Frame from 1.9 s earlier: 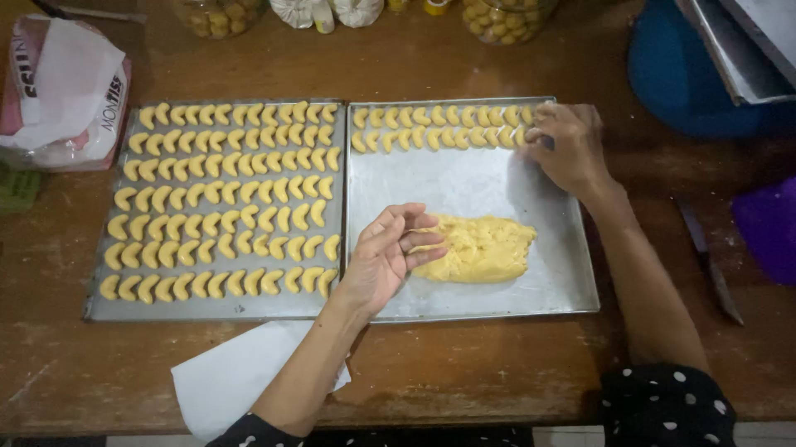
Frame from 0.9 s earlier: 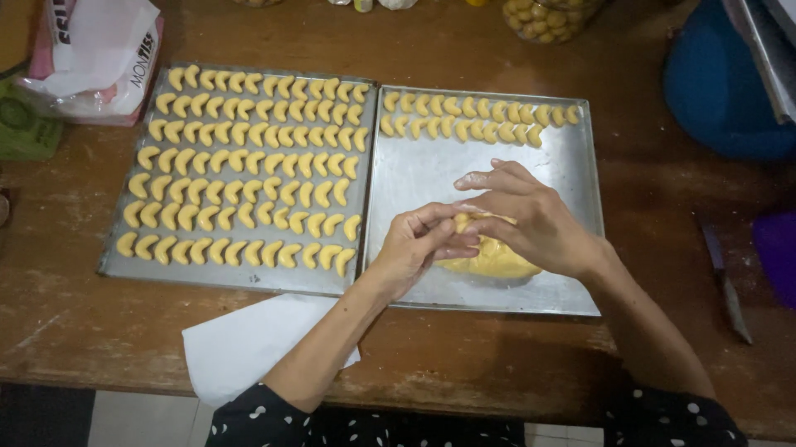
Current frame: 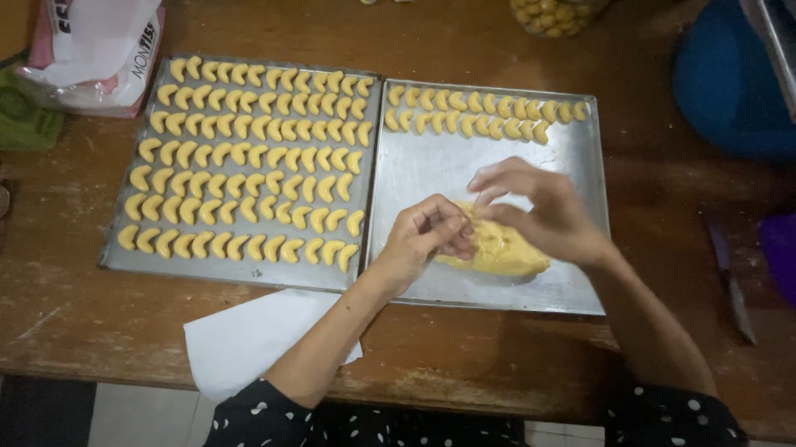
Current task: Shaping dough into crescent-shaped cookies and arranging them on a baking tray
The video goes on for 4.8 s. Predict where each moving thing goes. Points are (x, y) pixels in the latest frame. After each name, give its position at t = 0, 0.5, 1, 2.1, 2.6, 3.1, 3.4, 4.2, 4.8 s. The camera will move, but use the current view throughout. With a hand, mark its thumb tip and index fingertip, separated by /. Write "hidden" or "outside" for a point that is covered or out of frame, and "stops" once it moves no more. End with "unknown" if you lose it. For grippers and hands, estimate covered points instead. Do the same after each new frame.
small yellow dough crescent: (456, 213) (450, 207) (448, 219) hidden hidden (413, 237) (428, 217) (402, 234) hidden
left hand: (464, 218)/(471, 220) (450, 212)/(460, 194) (429, 190)/(460, 211) (361, 177)/(427, 159) (349, 172)/(418, 153) (377, 176)/(442, 161) (407, 188)/(453, 186) (357, 175)/(426, 155) (359, 176)/(425, 157)
right hand: (478, 213)/(476, 208) (477, 218)/(478, 216) (446, 231)/(448, 211) (412, 289)/(393, 219) (411, 324)/(388, 237) (419, 247)/(417, 223) (434, 218)/(437, 204) (412, 282)/(398, 215) (418, 298)/(388, 228)

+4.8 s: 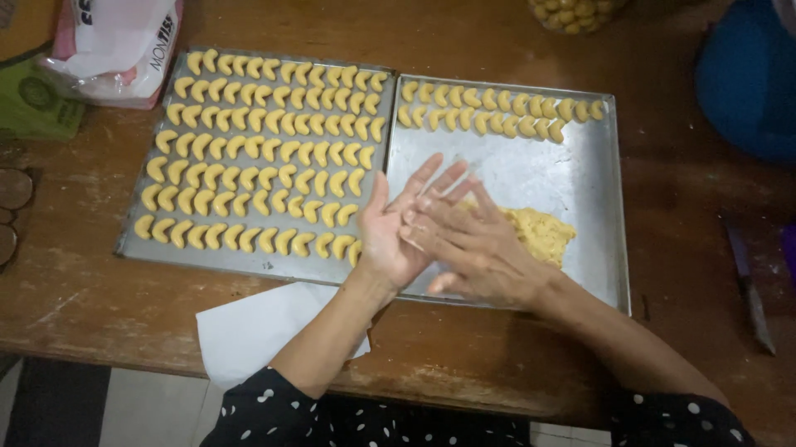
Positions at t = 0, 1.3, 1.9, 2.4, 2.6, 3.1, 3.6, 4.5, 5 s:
small yellow dough crescent: hidden (453, 211) (504, 160) (574, 135) (571, 133) stops
left hand: (372, 171)/(439, 154) (427, 186)/(466, 185) (449, 192)/(470, 183) (459, 194)/(472, 179) (449, 189)/(459, 174) (433, 188)/(440, 174) (419, 183)/(426, 173) (431, 194)/(439, 182) (446, 208)/(453, 194)
right hand: (429, 296)/(400, 225) (456, 219)/(458, 196) (508, 167)/(513, 146) (580, 133)/(581, 125) (575, 128)/(574, 117) (581, 139)/(584, 121) (535, 165)/(540, 162) (473, 224)/(465, 205) (480, 216)/(477, 198)

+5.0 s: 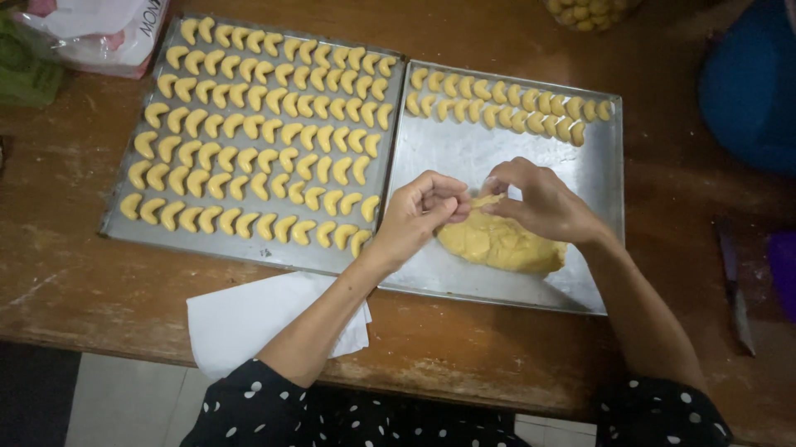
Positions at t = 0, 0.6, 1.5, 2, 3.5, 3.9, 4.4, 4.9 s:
small yellow dough crescent: (486, 200) (472, 205) (471, 208) (458, 218) hidden (405, 227) (422, 224) (453, 210)
left hand: (457, 202)/(465, 187) (479, 221)/(474, 190) (463, 201)/(489, 202) (431, 188)/(483, 195) (364, 152)/(441, 136) (366, 154)/(440, 138) (392, 164)/(464, 156) (436, 180)/(470, 182)
right hand: (489, 211)/(488, 193) (487, 212)/(478, 201) (477, 211)/(480, 197) (449, 245)/(453, 200) (421, 318)/(404, 240) (425, 317)/(399, 227) (427, 276)/(420, 194) (458, 217)/(464, 201)

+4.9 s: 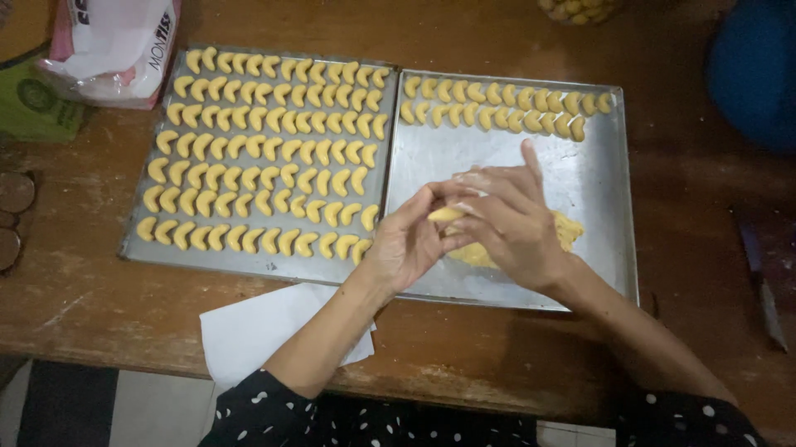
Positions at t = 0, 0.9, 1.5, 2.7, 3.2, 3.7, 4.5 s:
small yellow dough crescent: (445, 215) (454, 210) (448, 192) (537, 146) (605, 129) (599, 125) (598, 123)
left hand: (426, 186)/(461, 186) (463, 211)/(457, 186) (438, 191)/(450, 178) (457, 204)/(461, 178) (448, 200)/(456, 183) stops
right hand: (451, 221)/(456, 205) (462, 217)/(463, 200) (488, 214)/(483, 203) (531, 154)/(528, 134) (594, 137)/(603, 121) (585, 140)/(600, 113) (592, 138)/(599, 118)

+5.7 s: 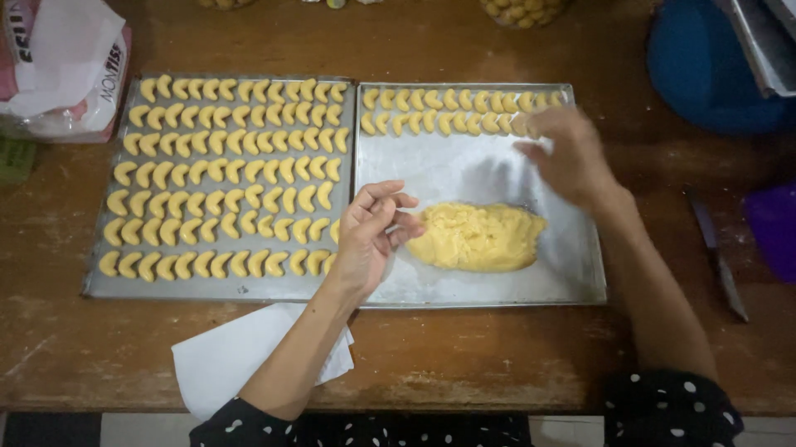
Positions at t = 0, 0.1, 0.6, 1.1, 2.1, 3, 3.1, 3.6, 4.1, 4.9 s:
small yellow dough crescent: hidden hidden hidden (451, 210) (440, 199) (419, 215) (423, 216) hidden hidden hidden
left hand: (392, 199)/(399, 186) (388, 199)/(393, 186) (395, 204)/(401, 190) (409, 211)/(413, 196) (411, 211)/(413, 196) (413, 214)/(417, 217) (416, 214)/(417, 223) (323, 184)/(392, 158) (338, 188)/(416, 169) (322, 187)/(397, 164)
right hand: (523, 143)/(525, 130) (470, 193)/(465, 170) (447, 231)/(445, 210) (451, 224)/(453, 209) (450, 212)/(442, 195) (416, 234)/(407, 200) (421, 228)/(412, 195) (389, 334)/(359, 249) (385, 334)/(356, 251) (388, 340)/(362, 262)

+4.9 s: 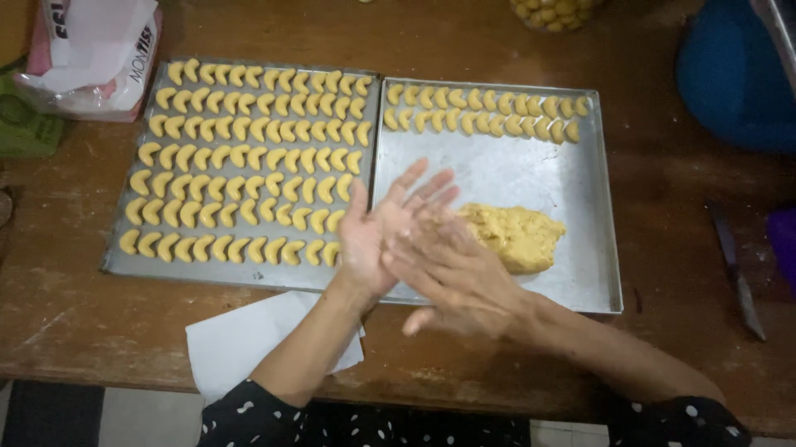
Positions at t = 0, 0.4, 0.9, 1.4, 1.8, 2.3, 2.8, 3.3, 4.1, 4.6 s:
small yellow dough crescent: hidden hidden hidden (402, 239) (428, 222) (475, 186) (611, 116) (596, 127) (591, 132) (586, 137)
left hand: (349, 176)/(424, 158) (339, 173)/(412, 151) (354, 181)/(431, 162) (364, 182)/(434, 167) (401, 191)/(444, 192) (431, 204)/(448, 200) (426, 197)/(447, 195) (417, 195)/(442, 189) (406, 190)/(406, 200) (391, 183)/(422, 192)
right hand: (405, 333)/(383, 254) (403, 329)/(373, 245) (400, 321)/(381, 234) (409, 263)/(409, 220) (431, 229)/(435, 213) (474, 188)/(477, 174) (614, 115)/(603, 111) (591, 123)/(601, 107) (551, 155)/(552, 131) (439, 263)/(432, 226)

